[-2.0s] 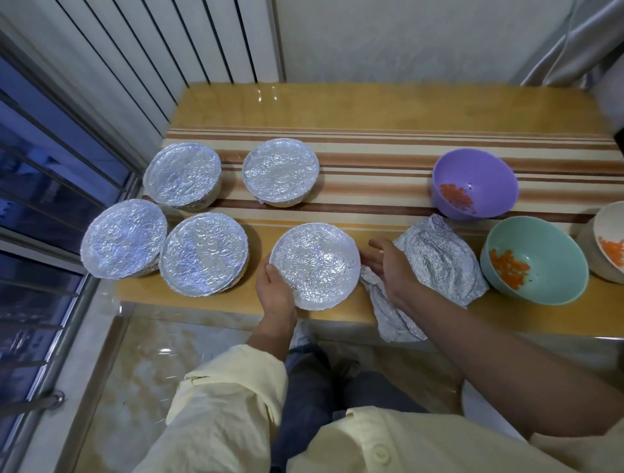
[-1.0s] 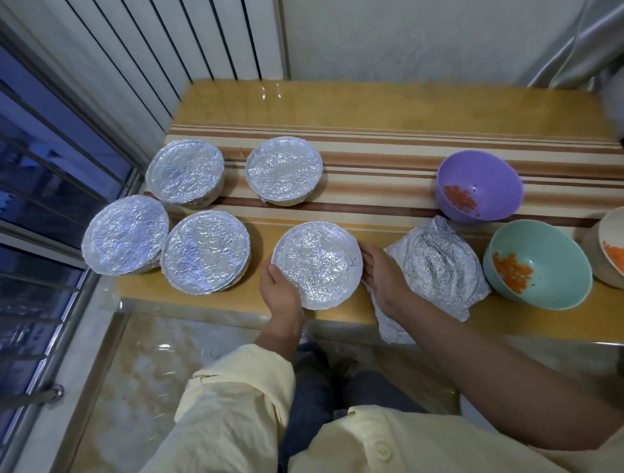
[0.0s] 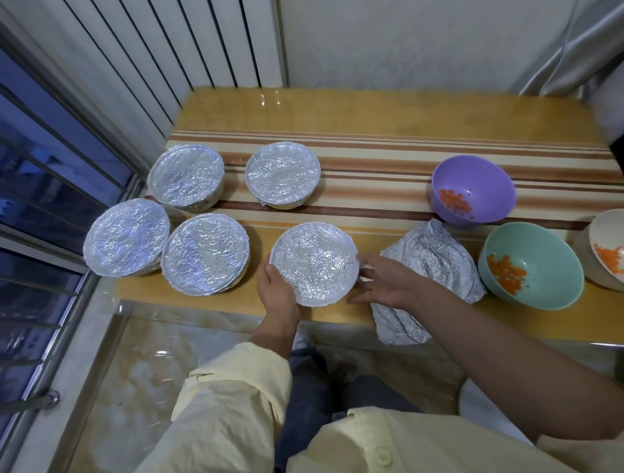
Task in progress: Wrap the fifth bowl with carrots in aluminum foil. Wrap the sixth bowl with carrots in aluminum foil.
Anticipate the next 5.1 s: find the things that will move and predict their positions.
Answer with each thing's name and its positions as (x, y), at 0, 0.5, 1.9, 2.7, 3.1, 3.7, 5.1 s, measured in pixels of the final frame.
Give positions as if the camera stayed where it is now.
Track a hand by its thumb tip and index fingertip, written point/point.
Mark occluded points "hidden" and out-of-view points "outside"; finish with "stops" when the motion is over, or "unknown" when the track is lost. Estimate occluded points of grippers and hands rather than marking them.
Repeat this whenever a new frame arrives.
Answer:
foil-covered bowl: (314, 263) (307, 248) (289, 243) stops
aluminum foil sheet: (435, 265) (435, 265) (426, 272) (422, 278) (415, 271) (440, 237) (582, 273)
stack of crumpled foil sheets: (425, 282) (425, 282) (425, 282) (416, 290) (409, 285) (412, 277) (412, 277)
left hand: (270, 268)/(274, 257) (271, 254)/(271, 247) (322, 301)/(335, 302) (376, 288)/(378, 289) (375, 270)/(381, 270) (389, 244)/(397, 247) (499, 248)/(499, 254)
right hand: (350, 261)/(344, 264) (340, 245)/(335, 242) (396, 289)/(416, 263) (406, 303)/(408, 281) (416, 289)/(420, 271) (467, 244)/(464, 244) (588, 261)/(587, 267)

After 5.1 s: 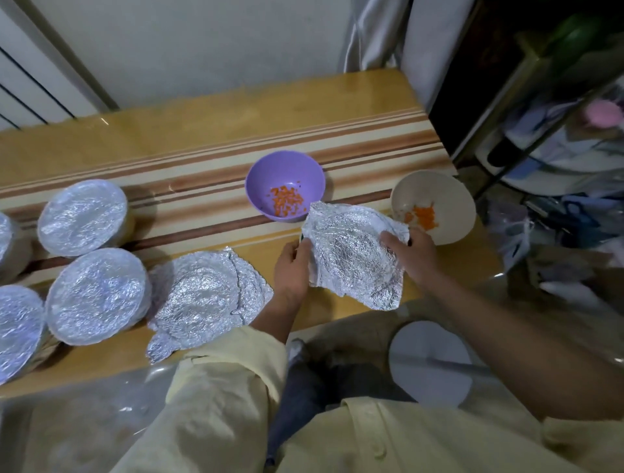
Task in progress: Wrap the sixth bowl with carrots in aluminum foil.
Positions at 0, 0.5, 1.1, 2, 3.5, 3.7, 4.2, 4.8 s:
aluminum foil sheet: (354, 254) (330, 262) (321, 253) (314, 278) (318, 280) (320, 280) (312, 281) (315, 279)
left hand: (306, 241)/(310, 246) (283, 249)/(290, 259) (274, 241)/(274, 254) (265, 265)/(264, 280) (291, 265)/(282, 246) (304, 273)/(287, 249) (302, 273)/(283, 249) (283, 268)/(272, 253)
right hand: (383, 232)/(385, 237) (355, 238)/(355, 241) (358, 211)/(372, 234) (349, 239)/(361, 248) (356, 240)/(356, 258) (366, 236)/(370, 238) (322, 252)/(332, 230) (344, 242)/(338, 232)

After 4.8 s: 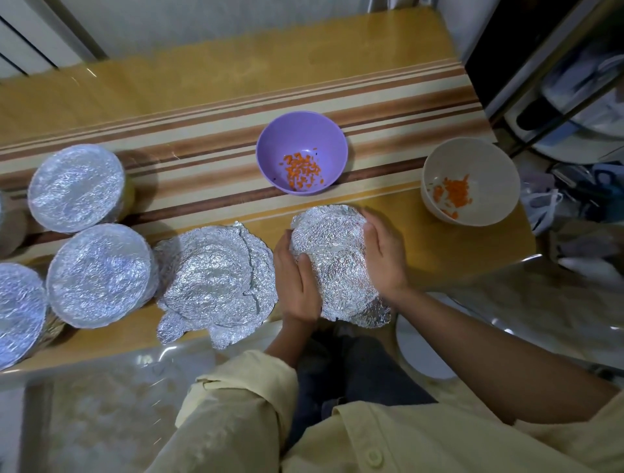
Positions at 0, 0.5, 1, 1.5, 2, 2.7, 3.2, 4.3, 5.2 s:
aluminum foil sheet: (335, 262) (338, 262) (352, 259) (350, 257) (346, 257) (350, 256) (360, 258) stops
green bowl with carrots: (335, 265) (338, 263) (352, 261) (350, 259) (346, 259) (350, 258) (360, 260) stops
left hand: (300, 251)/(287, 232) (298, 250)/(281, 234) (305, 245)/(303, 230) (340, 246)/(326, 217) (311, 240)/(305, 221) (307, 240)/(300, 224) (325, 244)/(313, 222) (322, 240)/(311, 219) (328, 237)/(317, 218)
right hand: (368, 222)/(360, 209) (383, 230)/(371, 232) (410, 258)/(397, 264) (358, 235)/(363, 205) (371, 224)/(369, 203) (392, 223)/(379, 218) (397, 225)/(393, 200) (395, 224)/(383, 210) (391, 216)/(380, 203)

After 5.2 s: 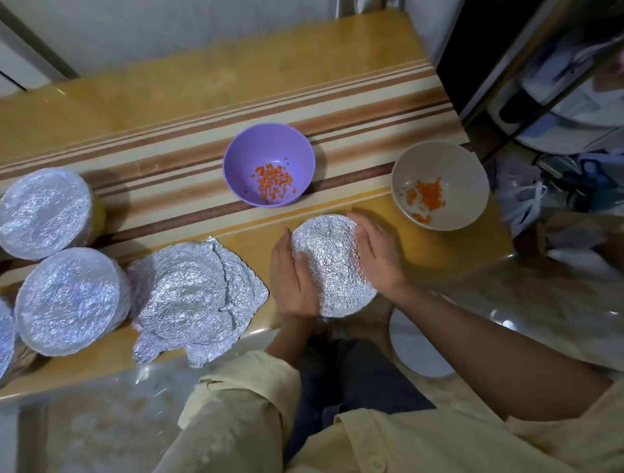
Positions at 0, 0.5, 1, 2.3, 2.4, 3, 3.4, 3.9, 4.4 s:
aluminum foil sheet: (331, 265) (332, 264) (331, 246) (331, 245) (330, 246) (329, 248) (328, 249) (330, 249) (339, 248)
green bowl with carrots: (331, 267) (332, 266) (331, 248) (331, 247) (330, 248) (329, 250) (328, 252) (330, 251) (339, 250)
left hand: (296, 250)/(287, 231) (290, 253)/(284, 233) (287, 253)/(279, 239) (257, 256)/(269, 252) (259, 263)/(270, 263) (294, 271)/(292, 279) (298, 271)/(298, 285) (313, 281)/(317, 289) (282, 267)/(289, 285)
right hand: (360, 225)/(350, 212) (361, 225)/(355, 239) (385, 242)/(380, 230) (316, 294)/(320, 285) (324, 311)/(325, 293) (329, 306)/(332, 302) (335, 306)/(335, 306) (331, 299)/(332, 301) (352, 299)/(350, 294)

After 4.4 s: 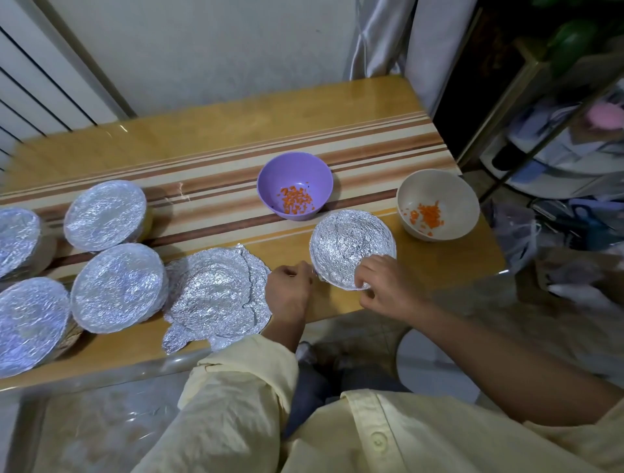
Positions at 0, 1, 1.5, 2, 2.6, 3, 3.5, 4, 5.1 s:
aluminum foil sheet: (353, 248) (353, 246) (353, 245) (354, 245) (354, 243) (356, 243) (356, 244) (356, 244) (355, 235)
green bowl with carrots: (353, 250) (353, 248) (353, 247) (354, 247) (354, 245) (356, 245) (356, 245) (356, 246) (355, 237)
left hand: (305, 261)/(309, 279) (321, 260)/(321, 270) (323, 263)/(322, 273) (320, 259)/(318, 268) (325, 262)/(324, 276) (332, 263)/(328, 278) (327, 260)/(324, 270) (326, 263)/(325, 280) (330, 261)/(335, 271)
right hand: (364, 292)/(362, 288) (345, 289)/(347, 290) (341, 288)/(345, 289) (342, 287)/(346, 288) (343, 284)/(347, 287) (343, 283)/(346, 286) (343, 285)/(346, 287) (342, 286)/(345, 285) (343, 276)/(345, 273)

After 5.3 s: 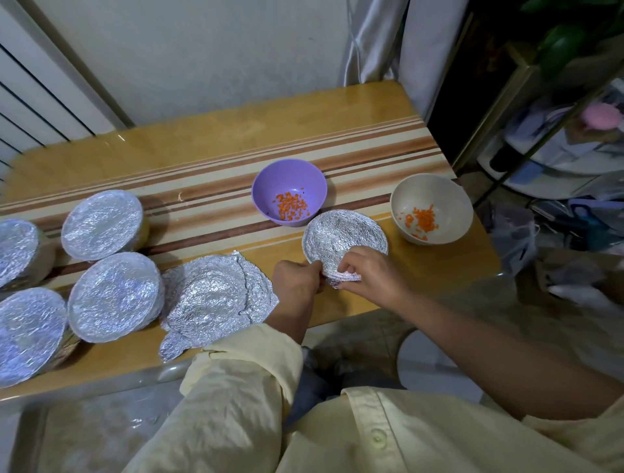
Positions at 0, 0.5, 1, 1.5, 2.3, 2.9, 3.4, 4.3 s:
left hand: (318, 268)/(326, 272) (325, 258)/(329, 271) (330, 265)/(333, 272) (325, 270)/(322, 281) (328, 270)/(330, 287) (317, 270)/(320, 285) (324, 273)/(325, 290) (323, 269)/(325, 289)

